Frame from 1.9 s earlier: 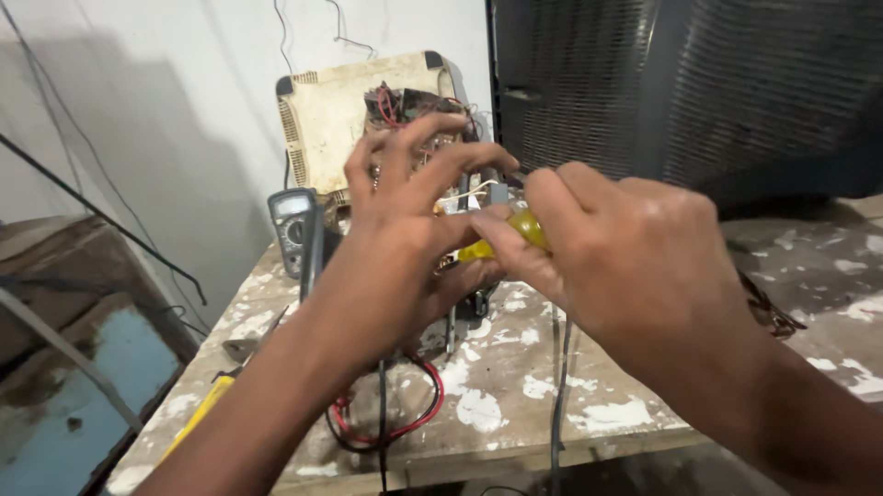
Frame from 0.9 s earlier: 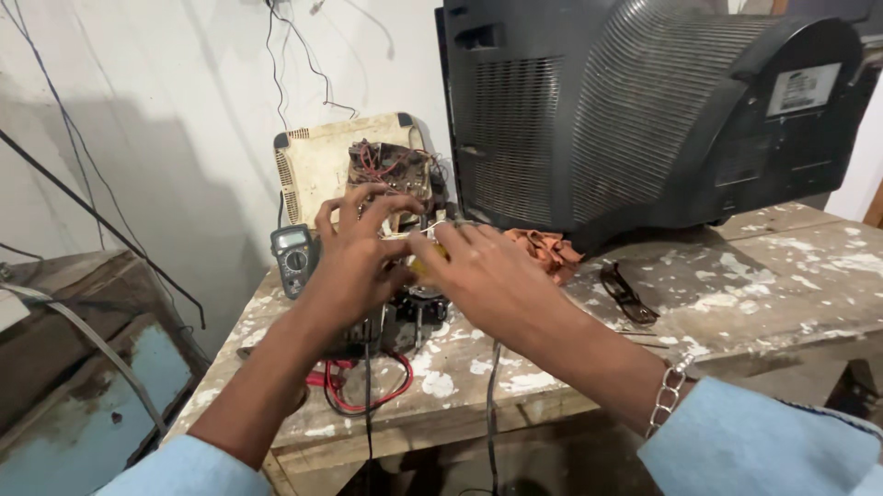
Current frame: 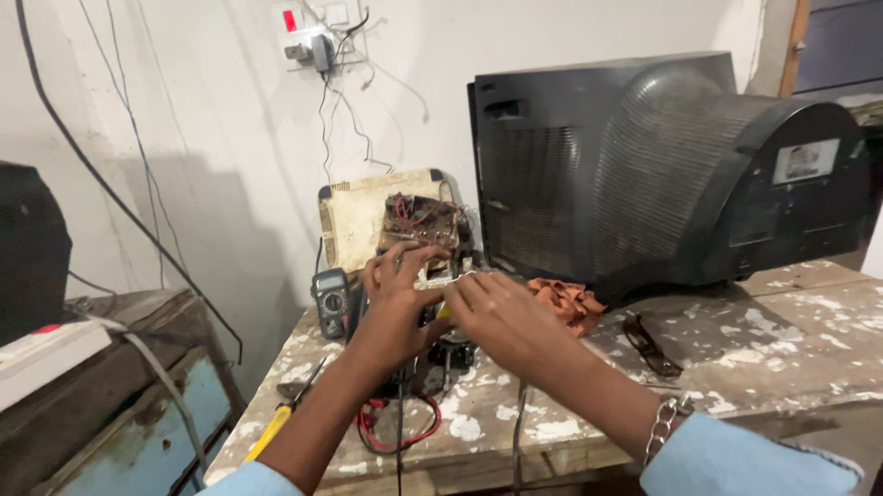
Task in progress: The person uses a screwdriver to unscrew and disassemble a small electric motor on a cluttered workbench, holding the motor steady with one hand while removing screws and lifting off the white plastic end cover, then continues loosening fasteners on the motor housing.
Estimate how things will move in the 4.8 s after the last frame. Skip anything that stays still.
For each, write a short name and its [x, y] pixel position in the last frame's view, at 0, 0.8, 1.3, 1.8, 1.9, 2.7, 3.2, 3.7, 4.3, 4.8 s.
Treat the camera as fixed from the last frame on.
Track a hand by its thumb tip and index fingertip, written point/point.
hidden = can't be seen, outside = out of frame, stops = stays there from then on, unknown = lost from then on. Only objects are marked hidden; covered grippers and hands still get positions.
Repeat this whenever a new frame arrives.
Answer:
yellow-handled screwdriver: [443, 311] [446, 319] [448, 315] [444, 311] [444, 313] [450, 315] [449, 315] [460, 306] [450, 306] [445, 314]
left hand: [452, 325]/[456, 297] [461, 331]/[469, 302] [464, 331]/[464, 290] [466, 324]/[465, 288] [466, 320]/[462, 293] [475, 320]/[479, 286] [474, 321]/[478, 290] [472, 319]/[478, 290] [460, 319]/[464, 285] [468, 323]/[466, 288]
right hand: [470, 316]/[455, 287] [457, 322]/[485, 308] [460, 311]/[477, 293] [461, 317]/[472, 292] [446, 316]/[474, 297] [485, 324]/[469, 293] [473, 316]/[469, 296] [489, 322]/[478, 289] [467, 307]/[461, 281] [480, 315]/[466, 290]

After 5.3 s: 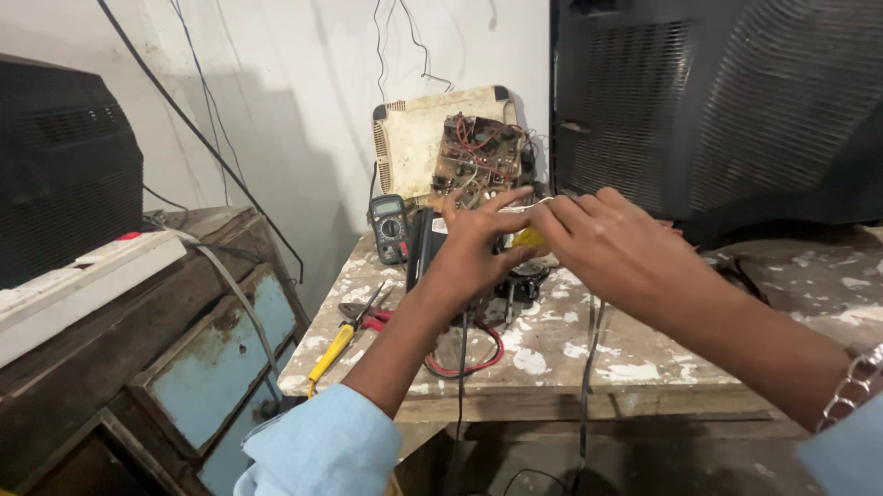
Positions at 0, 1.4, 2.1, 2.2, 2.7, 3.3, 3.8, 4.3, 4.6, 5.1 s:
left hand: [541, 254]/[546, 218] [547, 249]/[555, 212] [550, 247]/[555, 197] [550, 252]/[553, 213] [549, 253]/[546, 216] [536, 249]/[541, 212] [531, 251]/[539, 212] [535, 244]/[540, 199] [541, 249]/[543, 212] [545, 252]/[550, 218]
right hand: [559, 236]/[550, 212] [552, 245]/[559, 210] [558, 236]/[569, 204] [550, 239]/[580, 220] [541, 241]/[576, 220] [556, 237]/[561, 200] [553, 235]/[542, 204] [553, 228]/[547, 194] [539, 240]/[566, 217] [565, 243]/[568, 204]

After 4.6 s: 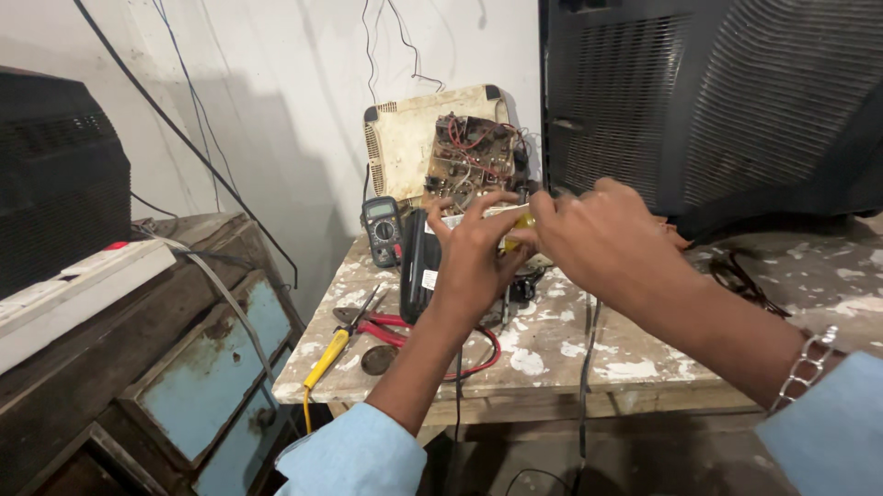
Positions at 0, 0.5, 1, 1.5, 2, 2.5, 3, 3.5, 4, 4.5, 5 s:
left hand: [535, 250]/[536, 213] [540, 253]/[543, 219] [539, 261]/[542, 223] [543, 255]/[536, 222] [553, 248]/[546, 205] [544, 241]/[541, 213] [532, 243]/[541, 204] [534, 244]/[531, 200] [536, 237]/[535, 204] [553, 238]/[551, 199] [522, 242]/[528, 209]
right hand: [533, 242]/[560, 218] [559, 244]/[561, 204] [548, 244]/[541, 199] [551, 242]/[551, 206] [555, 238]/[577, 209] [563, 233]/[546, 202] [521, 233]/[555, 212] [532, 239]/[554, 207] [554, 229]/[540, 200] [535, 233]/[572, 217] [506, 241]/[528, 212]

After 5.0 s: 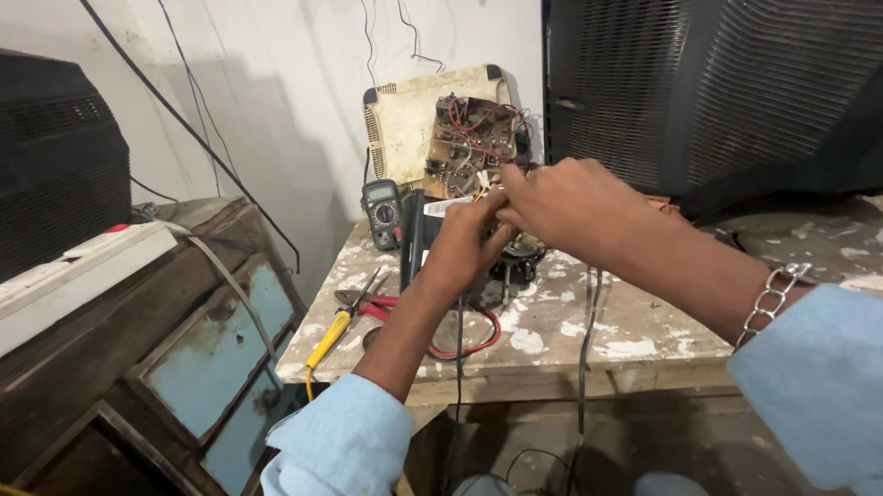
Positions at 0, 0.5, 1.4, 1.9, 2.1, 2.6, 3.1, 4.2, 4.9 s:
small electric motor with white plastic cover: [517, 256] [517, 256] [512, 241] [511, 240] [510, 239] [502, 238] [504, 236] [509, 230] [509, 240]
left hand: [521, 219]/[528, 185] [553, 230]/[560, 190] [517, 227]/[478, 178] [540, 203]/[530, 130] [535, 223]/[527, 157] [517, 218]/[521, 165] [516, 225]/[508, 179] [518, 225]/[515, 178] [516, 224]/[520, 174]
right hand: [506, 219]/[528, 189] [546, 233]/[555, 191] [563, 229]/[530, 213] [552, 225]/[508, 214] [555, 226]/[519, 215] [559, 230]/[538, 218] [565, 221]/[561, 213] [574, 237]/[567, 217] [556, 222]/[538, 210]

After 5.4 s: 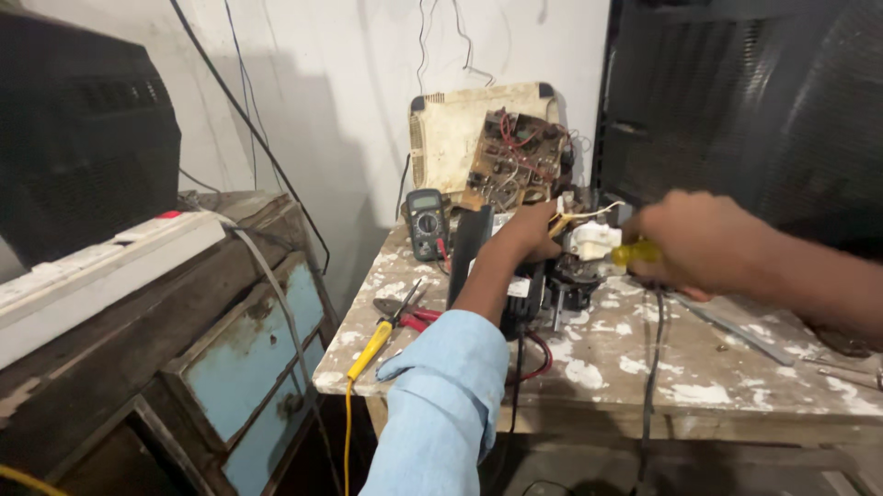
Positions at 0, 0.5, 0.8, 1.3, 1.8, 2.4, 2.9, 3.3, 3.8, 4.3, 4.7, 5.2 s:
yellow-handled screwdriver: [625, 254] [719, 234] [737, 256] [855, 343] outside outside [780, 313] [718, 260] [668, 244] [651, 230] [627, 238] [611, 246]
small electric motor with white plastic cover: [582, 255] [588, 258] [592, 258] [592, 258] [592, 258] [592, 258] [592, 258] [592, 258] [608, 260] stops
long thin metal screw: hidden hidden hidden hidden [832, 387] [827, 370] [741, 312] [685, 260] [634, 236] [619, 222] [605, 233] hidden
left hand: [589, 248]/[586, 198] [583, 243]/[567, 163] [578, 247]/[579, 200] [773, 369]/[771, 349] [808, 387]/[808, 373] [808, 359]/[811, 350] [753, 308]/[750, 300] [674, 257]/[676, 248] [612, 279]/[618, 225] [606, 275]/[622, 231] [592, 272]/[598, 233] [595, 273]/[610, 226]
right hand: [636, 270]/[638, 247] [731, 262]/[746, 226] [747, 285]/[759, 246] [852, 361]/[860, 348] [870, 408]/[880, 397] [871, 397]/[878, 374] [750, 329]/[763, 309] [683, 273]/[672, 259] [640, 248]/[636, 244] [623, 233]/[618, 220] [612, 238]/[613, 230] [612, 249]/[604, 230]

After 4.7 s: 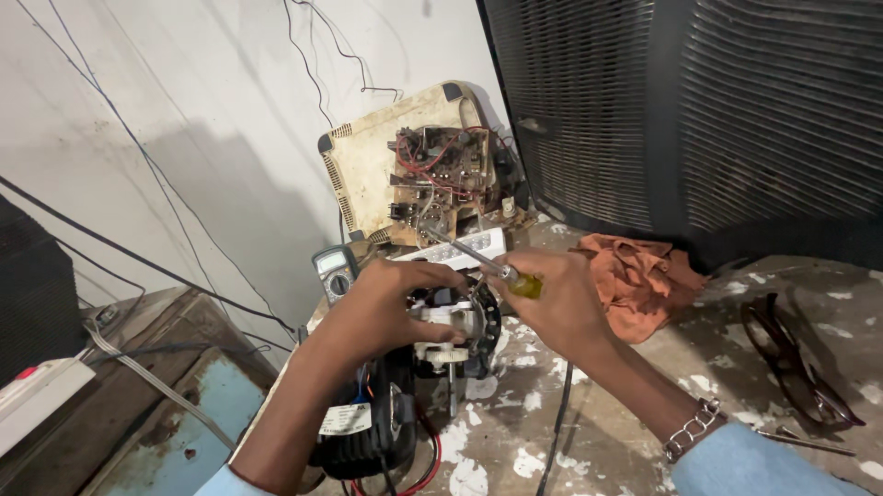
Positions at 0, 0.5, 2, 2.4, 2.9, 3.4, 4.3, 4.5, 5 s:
yellow-handled screwdriver: [512, 277] [497, 289] [520, 271] [511, 272] [567, 260] [545, 265] [517, 277] [516, 277] [480, 277]
left hand: [457, 340]/[462, 287] [459, 341]/[471, 278] [461, 336]/[460, 263] [457, 340]/[458, 264] [454, 335]/[454, 265] [446, 336]/[446, 266] [453, 335]/[450, 264] stops
right hand: [492, 281]/[495, 269] [500, 292]/[484, 272] [490, 290]/[499, 286] [480, 288]/[488, 288] [546, 296]/[561, 232] [556, 289]/[556, 260] [512, 309]/[512, 266] [513, 306]/[514, 264] [493, 295]/[464, 242]

